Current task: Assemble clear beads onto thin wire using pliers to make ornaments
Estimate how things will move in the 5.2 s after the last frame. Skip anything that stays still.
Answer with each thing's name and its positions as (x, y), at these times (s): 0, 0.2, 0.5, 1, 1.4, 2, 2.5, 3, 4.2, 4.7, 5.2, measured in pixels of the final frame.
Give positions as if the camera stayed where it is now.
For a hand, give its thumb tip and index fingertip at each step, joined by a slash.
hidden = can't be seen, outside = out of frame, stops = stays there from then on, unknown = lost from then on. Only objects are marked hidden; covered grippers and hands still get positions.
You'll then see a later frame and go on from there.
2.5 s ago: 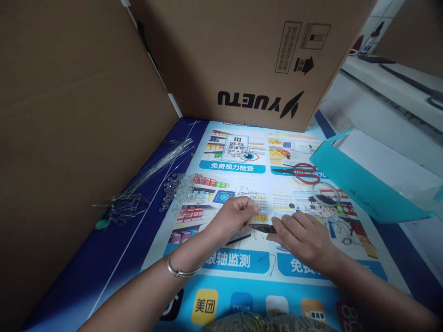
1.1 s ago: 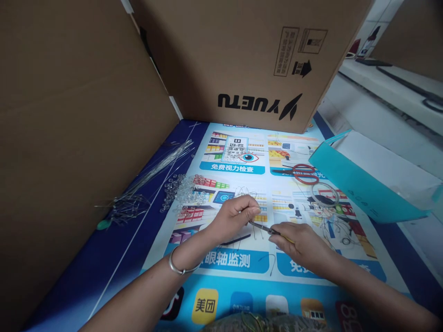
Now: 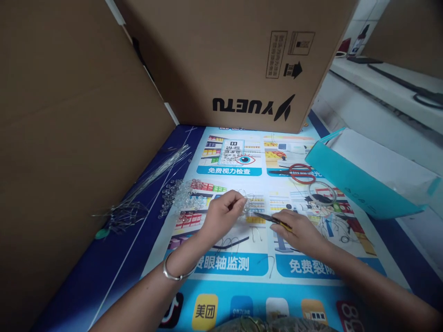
yellow-handled pliers: (273, 219) (274, 215) (274, 219) (278, 202) (275, 206) (279, 202) (276, 202) stops
left hand: (245, 201)/(243, 209) (248, 206)/(247, 215) (248, 217)/(250, 216) (226, 213)/(227, 217) (216, 206)/(215, 211) (219, 205)/(220, 207) (218, 210)/(220, 214) (222, 217)/(226, 217) stops
right hand: (273, 226)/(272, 224) (276, 222)/(274, 226) (275, 226)/(272, 225) (280, 212)/(280, 199) (279, 215)/(276, 200) (282, 210)/(280, 201) (279, 211)/(277, 198) (280, 210)/(275, 197) (280, 208)/(275, 195) (280, 208)/(275, 195) (275, 213)/(270, 202)

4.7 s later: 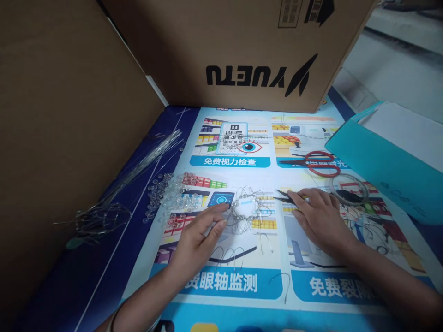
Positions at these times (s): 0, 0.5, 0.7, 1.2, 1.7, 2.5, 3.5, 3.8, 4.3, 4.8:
yellow-handled pliers: (289, 198) (289, 200) (309, 192) stops
left hand: (224, 225)/(228, 224) (224, 225)/(227, 223) (224, 225)/(227, 222) (224, 225)/(227, 225) (226, 225)/(229, 225) (227, 225)/(231, 225) (222, 221)/(225, 224) (215, 217)/(215, 222) (216, 215)/(218, 206) (239, 196)/(241, 197)
right hand: (297, 210)/(290, 193) (292, 218)/(284, 203) (280, 226)/(270, 216) (269, 204)/(262, 196) (271, 198)/(263, 190) (255, 187)/(253, 187) (257, 185)/(253, 189) (266, 189)/(267, 193) (271, 194)/(273, 198) (271, 194)/(273, 198)

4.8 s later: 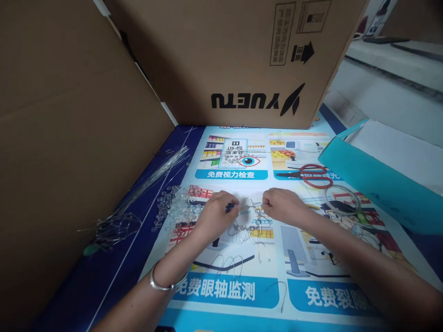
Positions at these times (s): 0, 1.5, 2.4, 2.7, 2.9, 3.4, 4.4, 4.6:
right hand: (267, 204)/(269, 208) (267, 192)/(260, 202) (277, 205)/(263, 206) (275, 210)/(266, 205) (274, 211)/(264, 204) (273, 212)/(265, 206) (271, 216)/(265, 207) (270, 219)/(265, 206)

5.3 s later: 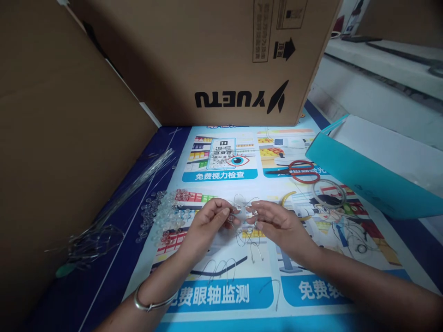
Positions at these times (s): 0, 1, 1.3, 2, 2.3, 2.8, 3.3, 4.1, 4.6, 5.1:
yellow-handled pliers: (286, 197) (286, 197) (286, 197) (286, 197) (286, 197) (286, 197) (286, 197) (277, 214) (281, 203) (290, 195)
left hand: (230, 209)/(232, 209) (223, 222)/(237, 216) (223, 230)/(239, 222) (215, 237)/(233, 226) (213, 239)/(231, 228) (212, 239)/(230, 228) (211, 236)/(229, 228) (211, 237)/(229, 229) (211, 234)/(225, 226) (232, 231)/(233, 202)
right hand: (258, 224)/(254, 207) (261, 224)/(246, 221) (265, 234)/(253, 232) (273, 244)/(262, 241) (275, 246)/(263, 243) (273, 246)/(262, 244) (271, 246)/(263, 243) (277, 220)/(268, 207) (283, 207)/(275, 196) (251, 228)/(240, 201)

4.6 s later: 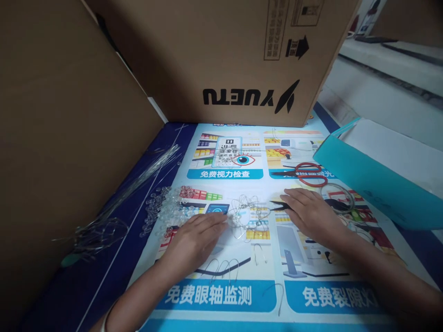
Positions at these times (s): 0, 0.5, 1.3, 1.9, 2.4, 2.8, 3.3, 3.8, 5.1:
yellow-handled pliers: (287, 206) (296, 200) stops
wire and clear bead ring ornament: (246, 216) (241, 217) (246, 215) (249, 216) (248, 215) (251, 216) (255, 216) (259, 219) (254, 219)
left hand: (215, 234)/(229, 226) (236, 231)/(239, 202) (235, 232)/(238, 206) (236, 234)/(238, 207) (235, 232)/(237, 207) (245, 219)/(244, 217) (247, 214)/(243, 217) (252, 217)/(249, 217) (242, 245)/(247, 224)
right hand: (289, 210)/(281, 198) (255, 230)/(245, 201) (258, 234)/(250, 197) (265, 227)/(253, 197) (270, 220)/(258, 204) (265, 229)/(260, 215) (265, 230)/(264, 218) (266, 230)/(268, 220) (267, 238)/(264, 225)

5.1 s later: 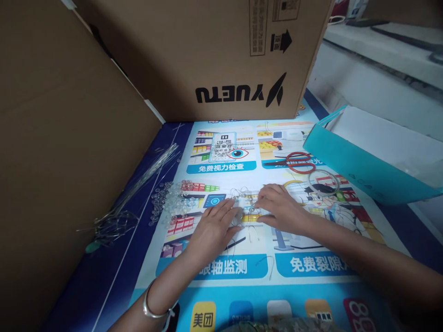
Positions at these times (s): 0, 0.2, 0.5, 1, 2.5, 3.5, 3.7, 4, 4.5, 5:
yellow-handled pliers: (286, 185) (286, 185) (286, 185) (286, 185) (276, 183) (281, 186) (277, 186) (270, 185) (263, 190) (262, 194)
left hand: (237, 226)/(241, 208) (239, 225)/(242, 208) (242, 224)/(242, 209) (243, 226)/(244, 209) (194, 226)/(194, 232) (203, 215)/(203, 217) (210, 209)/(210, 212) (231, 187)/(232, 188) (231, 187)/(232, 188) (239, 191)/(238, 193)
right hand: (259, 219)/(256, 208) (262, 215)/(259, 216) (260, 216)/(258, 218) (261, 218)/(259, 219) (286, 188)/(278, 181) (284, 191)/(284, 186) unknown

